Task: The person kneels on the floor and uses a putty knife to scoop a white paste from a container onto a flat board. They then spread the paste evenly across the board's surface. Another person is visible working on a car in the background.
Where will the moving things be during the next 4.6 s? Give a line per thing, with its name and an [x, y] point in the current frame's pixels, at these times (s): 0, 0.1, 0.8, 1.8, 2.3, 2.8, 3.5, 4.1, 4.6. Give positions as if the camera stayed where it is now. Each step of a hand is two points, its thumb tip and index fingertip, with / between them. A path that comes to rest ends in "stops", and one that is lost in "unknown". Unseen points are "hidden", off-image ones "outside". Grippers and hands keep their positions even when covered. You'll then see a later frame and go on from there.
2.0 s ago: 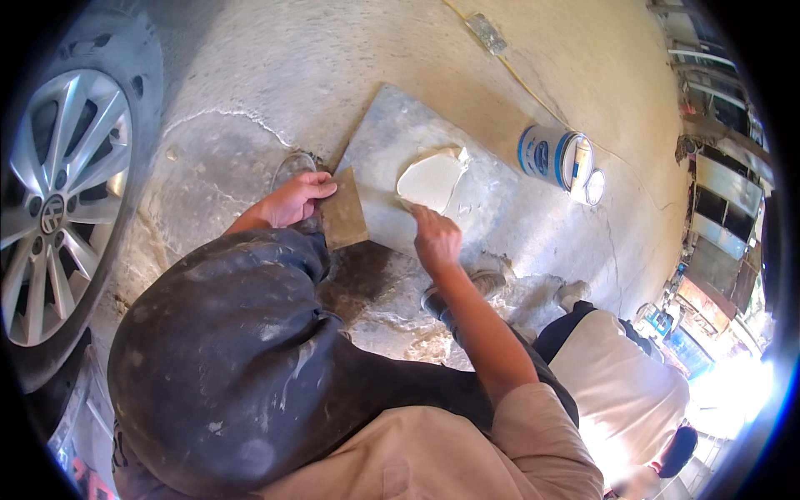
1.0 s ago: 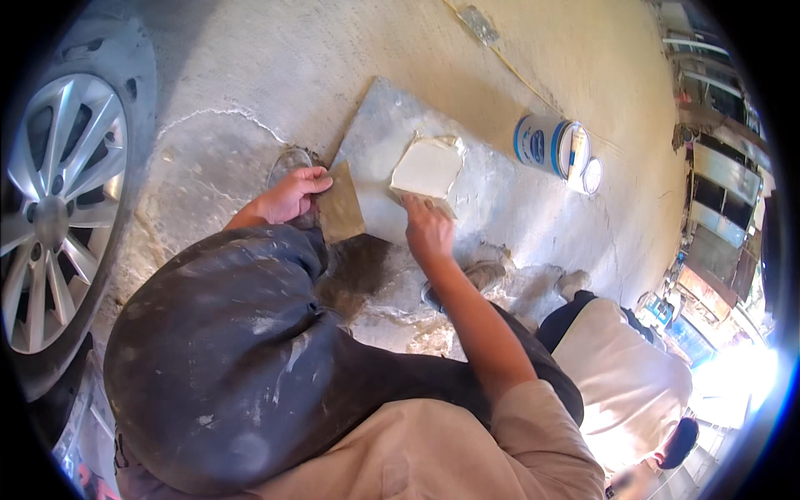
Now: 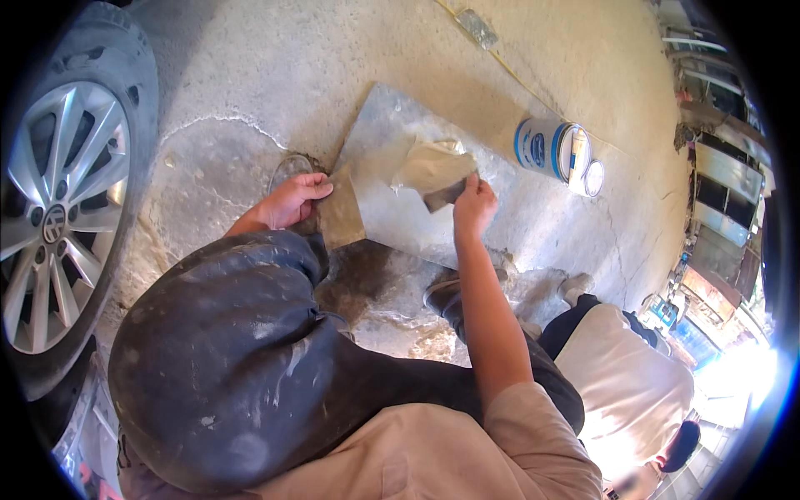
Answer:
dark metal putty scraper: [446, 184] [458, 171] [443, 153] [467, 210] [462, 161] [422, 159] [432, 190] [440, 159] [460, 200]
right hand: [473, 174]/[467, 181] [479, 172]/[477, 167] [442, 170]/[438, 155] [489, 201]/[487, 210] [468, 134]/[472, 139] [422, 153]/[426, 152] [434, 189]/[434, 189] [440, 172]/[437, 162] [480, 192]/[476, 198]

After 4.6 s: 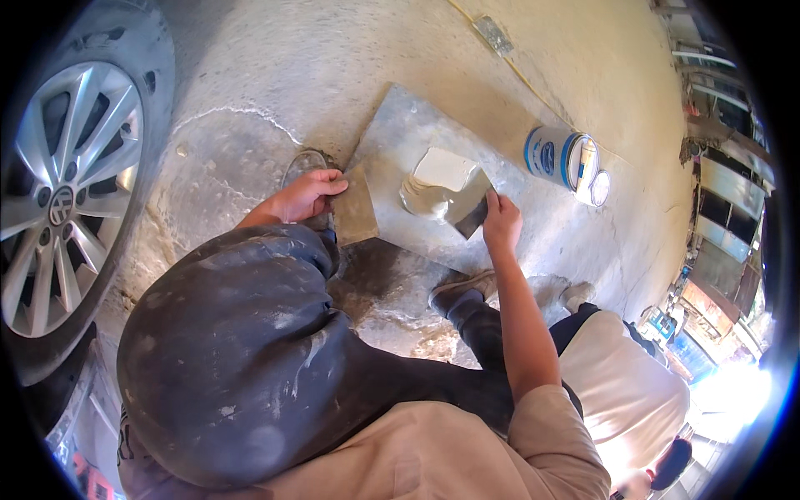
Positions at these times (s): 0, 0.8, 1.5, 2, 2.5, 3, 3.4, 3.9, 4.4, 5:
dark metal putty scraper: [470, 204] [466, 182] [456, 173] [442, 180] [435, 200] [421, 223] [471, 184] [422, 205] [417, 198] [461, 227]
right hand: [490, 197]/[485, 203] [490, 183]/[482, 184] [454, 189]/[452, 180] [449, 193]/[449, 185] [448, 213]/[449, 204] [449, 219]/[439, 223] [488, 183]/[486, 181] [435, 211]/[431, 201] [431, 212]/[428, 202] [484, 221]/[481, 227]

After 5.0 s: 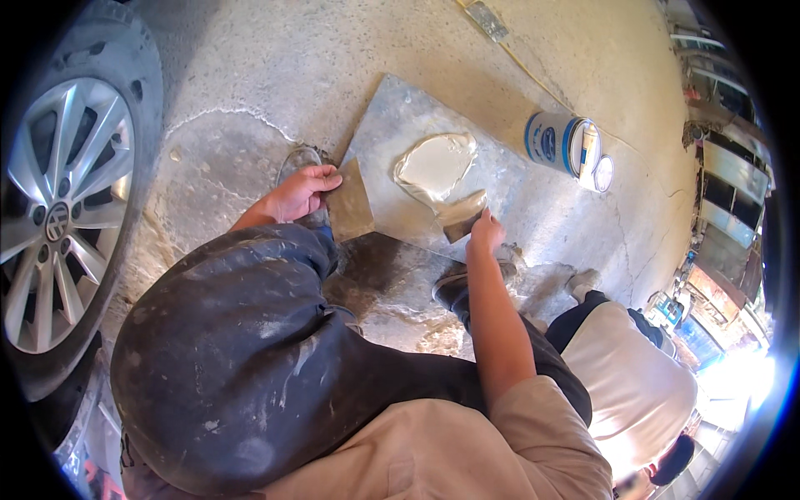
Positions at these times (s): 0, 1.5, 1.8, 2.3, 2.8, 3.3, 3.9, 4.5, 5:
olive-gray rectangular putty spreader: [349, 201] [351, 202] [351, 202] [349, 203] [334, 171] outside hidden outside outside
dark metal putty scraper: [462, 216] [442, 186] [445, 154] [477, 194] [630, 276] [756, 241] [761, 195] hidden hidden
left hand: [337, 177]/[346, 177] [339, 177]/[348, 176] [339, 177]/[348, 177] [339, 177]/[348, 176] [314, 150]/[327, 151] unknown
right hand: [486, 210]/[483, 215] [432, 190]/[428, 180] [453, 168]/[449, 159] [477, 214]/[479, 200] [641, 314]/[637, 296] [755, 291]/[758, 266] [764, 251]/[763, 228] unknown

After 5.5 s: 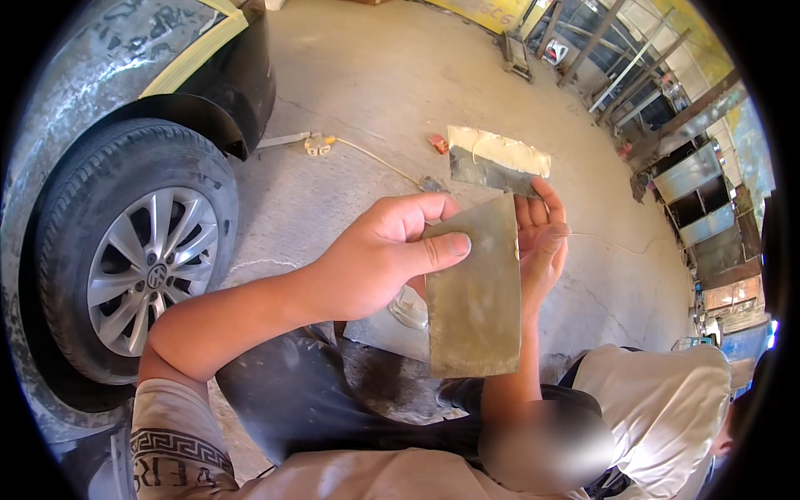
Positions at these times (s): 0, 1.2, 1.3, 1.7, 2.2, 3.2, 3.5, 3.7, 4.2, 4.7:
olive-gray rectangular putty spreader: [474, 289] [498, 293] [503, 295] [502, 294] [501, 283] [454, 187] [474, 198] [475, 195] [447, 190] [439, 184]
dark metal putty scraper: [498, 160] [534, 164] [541, 161] [544, 163] [541, 173] [568, 167] [609, 165] [629, 204] [518, 218] [508, 197]
left hand: [473, 238]/[480, 243] [487, 244]/[496, 244] [491, 246]/[501, 248] [492, 248]/[501, 250] [481, 232]/[492, 228] [399, 158]/[409, 155] [410, 171]/[423, 162] [417, 170]/[429, 163] [414, 165]/[434, 145] [414, 164]/[433, 142]
right hand: [568, 225]/[538, 182] [551, 216]/[552, 195] [551, 212]/[556, 194] [526, 212]/[567, 195] [541, 221]/[566, 205] [612, 191]/[604, 179] [658, 211]/[654, 182] [670, 285]/[682, 219] [550, 303]/[560, 275] [528, 263]/[514, 225]

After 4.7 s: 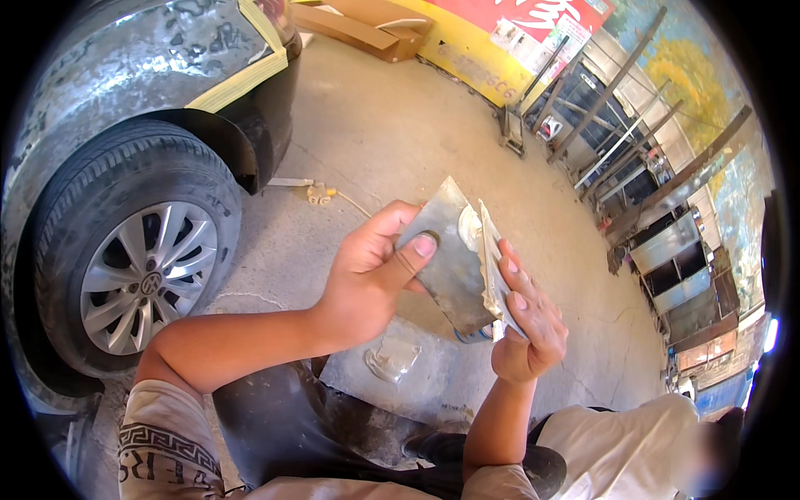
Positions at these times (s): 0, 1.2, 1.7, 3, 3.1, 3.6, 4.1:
olive-gray rectangular putty spreader: [448, 256] [455, 249] [448, 222] [437, 223] [439, 226] [448, 239] [432, 232]
dark metal putty scraper: [499, 271] [515, 254] [529, 262] [540, 253] [550, 244] [572, 256] [499, 291]
left hand: [432, 239]/[446, 223] [417, 230]/[428, 215] [393, 204]/[398, 183] [385, 193]/[393, 183] [392, 198]/[399, 190] [417, 214]/[423, 211] [396, 204]/[398, 200]
right hand: [509, 319]/[500, 292] [521, 291]/[522, 267] [534, 277]/[527, 260] [558, 275]/[550, 266] [588, 271]/[576, 256] [609, 308]/[597, 276] [487, 298]/[485, 280]

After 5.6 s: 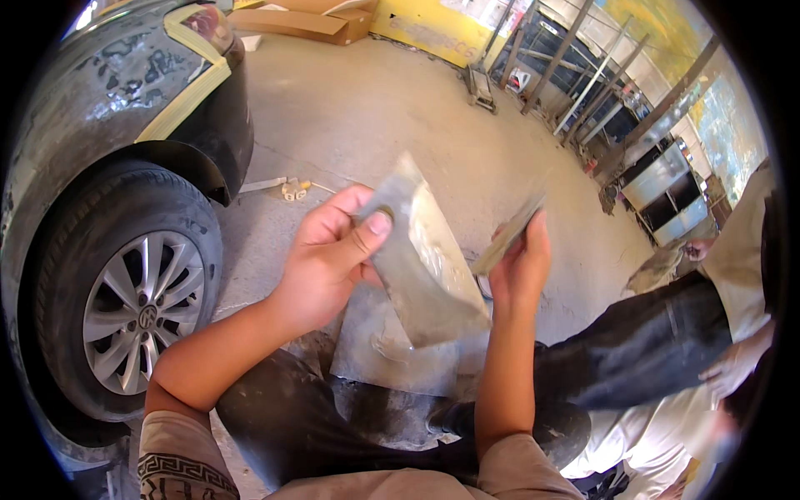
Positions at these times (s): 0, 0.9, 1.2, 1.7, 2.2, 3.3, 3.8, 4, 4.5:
olive-gray rectangular putty spreader: [422, 256] [446, 329] [443, 323] [455, 335] [463, 325] [475, 376] [446, 355] [441, 350] [438, 335]
dark metal putty scraper: [509, 234] [508, 298] [527, 279] [558, 260] [594, 360] [568, 341] [541, 345] [551, 343] [543, 350]
left hand: [382, 214]/[396, 213] [442, 284]/[446, 285] [434, 279]/[442, 280] [446, 286]/[454, 285] [497, 270]/[517, 279] [477, 328]/[490, 328] [444, 311]/[459, 303] [439, 306]/[452, 298] [432, 296]/[446, 288]
right hand: [532, 211]/[524, 211] [461, 255]/[440, 273] [526, 238]/[513, 253] [565, 224]/[548, 224] [592, 324]/[583, 338] [589, 351]/[581, 346] [559, 353]/[545, 355] [555, 356]/[541, 361] [540, 358]/[541, 350]

